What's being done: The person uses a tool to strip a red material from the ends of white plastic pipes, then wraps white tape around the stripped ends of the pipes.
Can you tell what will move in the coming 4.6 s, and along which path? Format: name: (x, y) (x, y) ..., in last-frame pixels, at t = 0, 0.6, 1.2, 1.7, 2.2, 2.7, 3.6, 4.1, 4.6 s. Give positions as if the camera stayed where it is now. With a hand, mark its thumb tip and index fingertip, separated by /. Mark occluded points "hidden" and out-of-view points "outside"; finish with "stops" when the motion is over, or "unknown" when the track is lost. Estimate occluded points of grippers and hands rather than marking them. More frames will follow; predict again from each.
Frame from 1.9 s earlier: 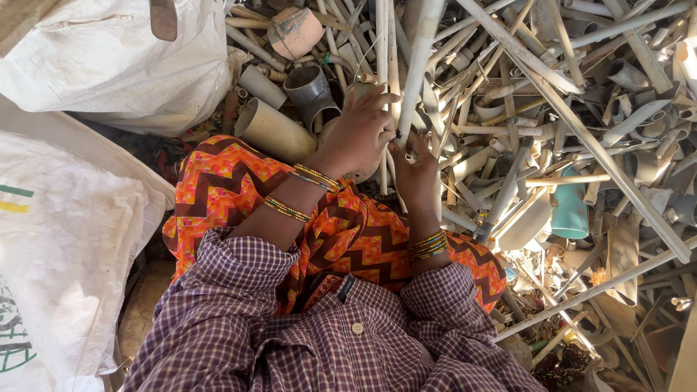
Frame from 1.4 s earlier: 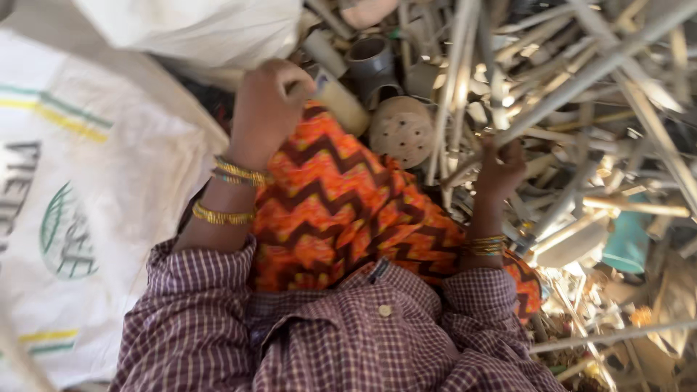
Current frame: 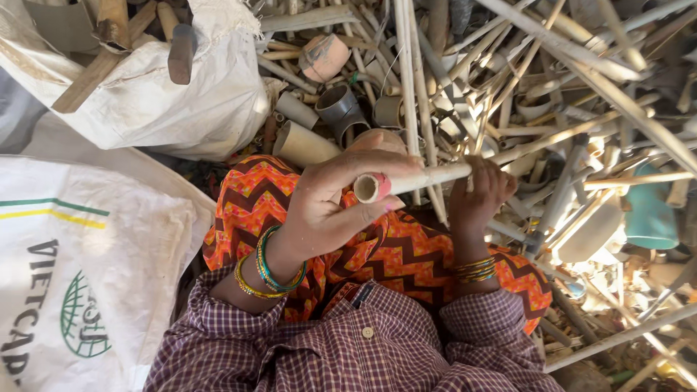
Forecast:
long white plastic pipe: (479, 164) (464, 160) (458, 166) (452, 168) (456, 182) (458, 182) (461, 180) (454, 180) (461, 183)
left hand: (399, 203)/(409, 169) (378, 183)/(386, 153) (382, 199)/(392, 161) (369, 193)/(385, 159) (379, 191)/(385, 167) (379, 196)/(389, 168) (379, 197)/(386, 167) (377, 190)/(392, 171) (379, 193)/(387, 164)
right hand: (467, 171)/(469, 158) (401, 181)/(401, 166) (396, 191)/(394, 181) (383, 191)/(393, 180) (399, 186)/(398, 177) (390, 193)/(397, 185) (394, 191)/(400, 181) (389, 202)/(395, 195) (385, 204)/(396, 185)

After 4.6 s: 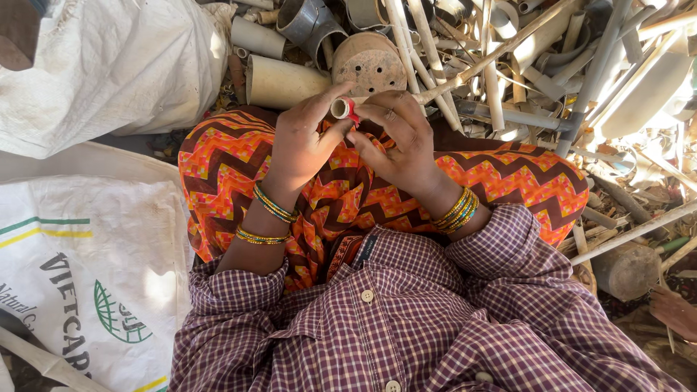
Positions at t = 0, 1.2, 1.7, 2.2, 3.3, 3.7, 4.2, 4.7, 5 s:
long white plastic pipe: (446, 85) (443, 93) (436, 97) (446, 105) (448, 120) (451, 124) (472, 29) (400, 118) (430, 151)
piece of red tape: (352, 112) (317, 98) (323, 95) (317, 97) (195, 88) hidden hidden hidden hidden
left hand: (350, 120)/(348, 81) (323, 102)/(325, 121) (330, 106)/(332, 129) (303, 89)/(308, 107) (189, 97)/(192, 105) (192, 143)/(184, 134) (203, 147)/(202, 159) (189, 141)/(186, 140) (149, 134)/(144, 127)
right hand: (354, 135)/(360, 110) (343, 111)/(341, 84) (343, 109)/(345, 79) (355, 117)/(354, 92) (361, 95)/(365, 65) (384, 89)/(382, 70) (443, 43)/(452, 47) (303, 226)/(275, 215) (278, 292)/(243, 274)

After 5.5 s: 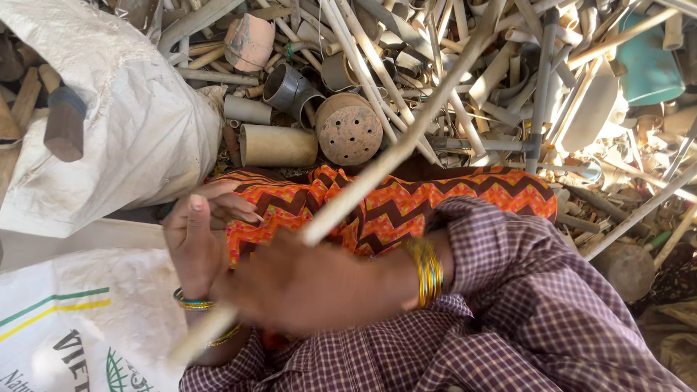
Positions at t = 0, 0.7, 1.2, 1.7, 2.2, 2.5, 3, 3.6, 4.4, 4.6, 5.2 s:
long white plastic pipe: (392, 158) (335, 96) (335, 85) (338, 111) (324, 103) (314, 85) (324, 99) (328, 95) (303, 78) (300, 86) (315, 91)
red-bladed knife with blue-wrapped handle: (66, 103) (66, 103) (66, 103) (196, 100) (379, 78) (315, 149) (327, 132) (320, 147) (308, 148) (325, 119) (313, 126)
left hand: (198, 198)/(230, 185) (314, 178)/(327, 166) (332, 182)/(335, 176) (324, 179)/(336, 175) (278, 151)/(286, 152) (254, 142)/(263, 136) (240, 147)/(256, 142) (244, 145)/(263, 148) (258, 144)/(265, 129) (263, 149)/(268, 132) (263, 153)/(273, 137)
right hand: (265, 305)/(248, 291) (341, 138)/(321, 117) (99, 169)/(24, 149) (269, 114)/(275, 99) (377, 133)/(377, 116) (335, 177)/(339, 156) (332, 157)/(348, 147) (332, 160)/(347, 143) (325, 171)/(332, 154) (333, 157)/(341, 144) (324, 162)/(336, 149)

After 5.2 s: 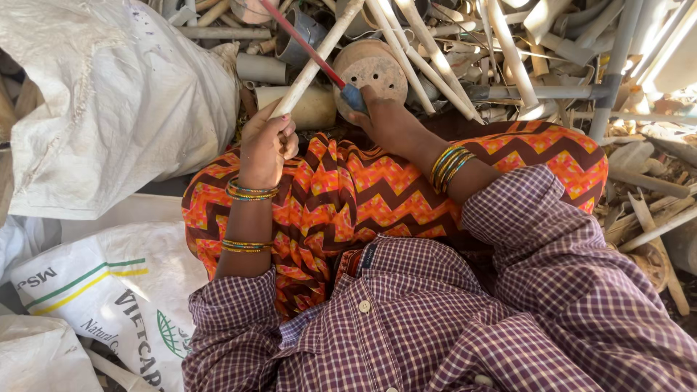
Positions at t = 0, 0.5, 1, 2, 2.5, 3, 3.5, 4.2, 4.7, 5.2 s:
long white plastic pipe: (332, 38) (333, 48) (325, 39) (306, 44) (292, 45) (290, 50) (288, 56) (291, 52) (292, 46) (322, 34)
red-bladed knife with blue-wrapped handle: (338, 81) (325, 110) (351, 66) (347, 62) (339, 117) (346, 102) (351, 80) (314, 127) (357, 50) (339, 99)
left hand: (283, 118)/(293, 99) (271, 114)/(281, 109) (267, 111)/(277, 110) (295, 124)/(304, 106) (306, 126)/(301, 98) (303, 129)/(299, 97) (301, 127)/(297, 100) (298, 123)/(246, 88) (305, 127)/(301, 105) (298, 131)/(313, 115)
right hand: (350, 121)/(364, 104) (346, 136)/(353, 115) (356, 104)/(373, 92) (355, 103)/(370, 90) (351, 127)/(362, 102) (354, 123)/(364, 98) (362, 113)/(368, 84) (348, 136)/(353, 108) (367, 91)/(381, 70) (361, 112)/(374, 85)

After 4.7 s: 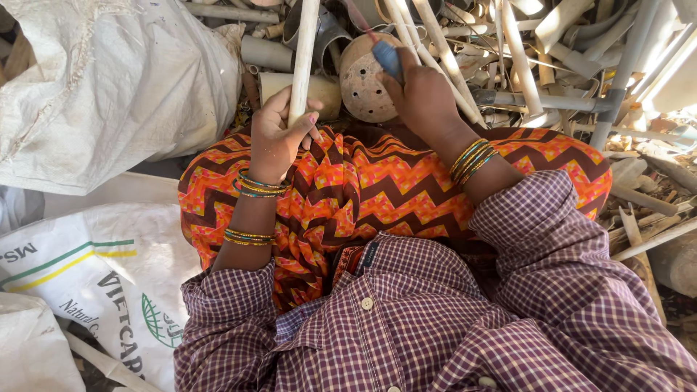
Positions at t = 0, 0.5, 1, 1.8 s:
long white plastic pipe: (308, 27) (342, 18) (337, 23) outside
red-bladed knife with blue-wrapped handle: (374, 40) (348, 89) (356, 63) (371, 27)
left hand: (312, 114)/(311, 90) (306, 117)/(322, 102) (322, 120)/(330, 119) (344, 115)/(343, 106)
right hand: (379, 84)/(395, 63) (370, 105)/(385, 79) (388, 100)/(391, 75) (403, 68)/(418, 60)

